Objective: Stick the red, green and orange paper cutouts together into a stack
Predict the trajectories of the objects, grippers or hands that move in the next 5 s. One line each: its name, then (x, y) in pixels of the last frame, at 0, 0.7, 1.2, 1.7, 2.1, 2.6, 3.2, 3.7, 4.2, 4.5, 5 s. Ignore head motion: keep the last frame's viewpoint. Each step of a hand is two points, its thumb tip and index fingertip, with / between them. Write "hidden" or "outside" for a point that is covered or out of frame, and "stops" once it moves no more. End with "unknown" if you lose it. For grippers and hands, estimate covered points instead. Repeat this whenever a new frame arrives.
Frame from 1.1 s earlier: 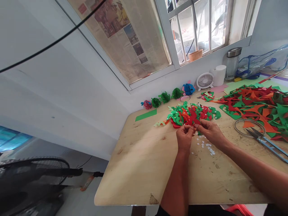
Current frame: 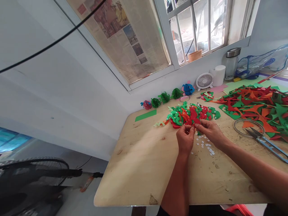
right hand: (194, 124)/(203, 130) (194, 125)/(200, 131) (194, 124)/(199, 129) (194, 124)/(198, 130) (194, 124)/(198, 130) (196, 123)/(197, 125) (195, 128)/(197, 130) (195, 127)/(198, 131) (196, 128)/(197, 130) stops

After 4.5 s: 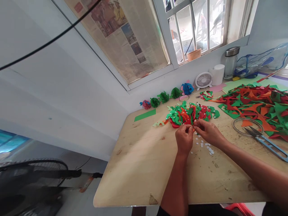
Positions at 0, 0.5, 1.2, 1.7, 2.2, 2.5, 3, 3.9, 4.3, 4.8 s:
left hand: (192, 127)/(195, 128) (193, 128)/(195, 129) (192, 128)/(194, 130) (192, 127)/(194, 129) (192, 127)/(194, 129) (189, 126)/(190, 127) (187, 124)/(188, 126) (194, 127)/(192, 128) (192, 128)/(190, 128) (190, 128)/(190, 127)

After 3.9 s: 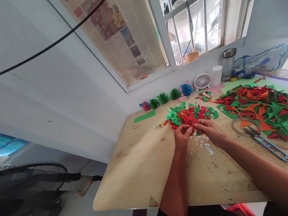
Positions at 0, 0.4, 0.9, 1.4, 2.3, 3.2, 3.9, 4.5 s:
stack of red and green paper cutouts: (191, 121) (190, 122) (190, 122) (190, 122) (191, 122) (188, 123) (190, 122) (195, 117)
left hand: (193, 128)/(191, 129) (191, 129)/(190, 129) (189, 129)/(189, 128) (191, 129)/(189, 129) (188, 128)/(190, 127) (185, 126)/(186, 126) (184, 124)/(186, 125) (190, 127)/(189, 126)
right hand: (194, 125)/(197, 129) (192, 125)/(195, 130) (193, 125)/(197, 130) (192, 125)/(196, 130) (193, 125)/(197, 130) (190, 131)/(192, 135) (193, 128)/(198, 133) (197, 120)/(200, 125)

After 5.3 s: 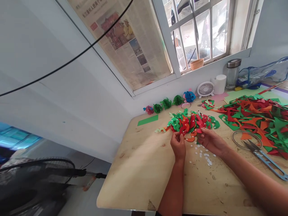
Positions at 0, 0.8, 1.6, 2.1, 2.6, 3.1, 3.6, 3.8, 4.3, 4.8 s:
stack of red and green paper cutouts: (198, 125) (195, 128) (200, 128) (206, 128) (211, 129) (203, 127) (190, 135) (189, 138) stops
left hand: (182, 135)/(182, 135) (184, 137)/(185, 136) (184, 137)/(184, 136) (185, 137)/(186, 136) (187, 137)/(187, 135) (186, 138)/(187, 135) (182, 134)/(185, 132) (181, 133)/(185, 135) (173, 133)/(175, 133) (166, 129)/(167, 127)
right hand: (201, 129)/(202, 133) (198, 134)/(196, 134) (203, 133)/(202, 135) (210, 134)/(210, 140) (215, 135)/(215, 143) (207, 135)/(207, 140) (192, 139)/(194, 145) (191, 141)/(192, 146) (191, 141)/(195, 148) (191, 142)/(192, 149)

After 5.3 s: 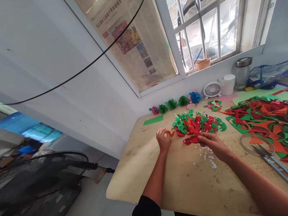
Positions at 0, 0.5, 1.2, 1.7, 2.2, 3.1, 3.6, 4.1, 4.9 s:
stack of red and green paper cutouts: (194, 139) (204, 127) (207, 124) (207, 124) (207, 124) (207, 124) (210, 124) stops
pale green paper cutout: (164, 134) (172, 132) (186, 129) (192, 133) (215, 155) stops
orange paper cutout: (170, 133) (187, 125) (179, 125) (178, 127) (197, 150) (196, 164) stops
orange paper cutout: hidden hidden hidden hidden hidden hidden hidden (185, 118) (189, 157)
left hand: (167, 134)/(170, 133) (188, 133)/(191, 131) (181, 126)/(182, 126) (177, 126)/(177, 125) (195, 151)/(198, 152) (190, 170)/(196, 156) (189, 121)/(189, 121) (185, 118)/(185, 119) (182, 141)/(183, 140)
right hand: (198, 137)/(201, 144) (205, 130)/(206, 134) (206, 128)/(208, 133) (207, 128)/(207, 131) (208, 128)/(208, 131) (207, 128)/(207, 130) (209, 127)/(208, 131) (208, 128)/(208, 131) (210, 127)/(210, 130)

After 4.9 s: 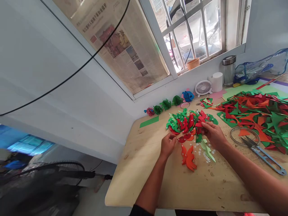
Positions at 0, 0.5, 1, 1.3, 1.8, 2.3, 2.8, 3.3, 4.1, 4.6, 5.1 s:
orange paper cutout: (190, 160) (190, 160) (190, 160) (190, 160) (190, 160) (190, 160) (193, 162) (187, 150) (192, 156) (191, 157) (191, 159)
orange paper cutout: hidden hidden hidden hidden (171, 128) (190, 151) (190, 152) (188, 144) (188, 152) (188, 152) (188, 154)
left hand: (177, 140)/(178, 139) (180, 128)/(179, 128) (177, 126)/(177, 127) (173, 124)/(174, 126) (166, 130)/(167, 132) (184, 161)/(185, 163) (200, 168)/(193, 160) (187, 159)/(187, 161) (187, 168)/(189, 166) (186, 164)/(186, 164) (187, 166)/(188, 166)
right hand: (201, 124)/(202, 127) (201, 124)/(203, 127) (201, 123)/(202, 127) (201, 124)/(202, 127) (201, 124)/(202, 127) (199, 126)/(200, 128) (197, 127)/(199, 130) stops

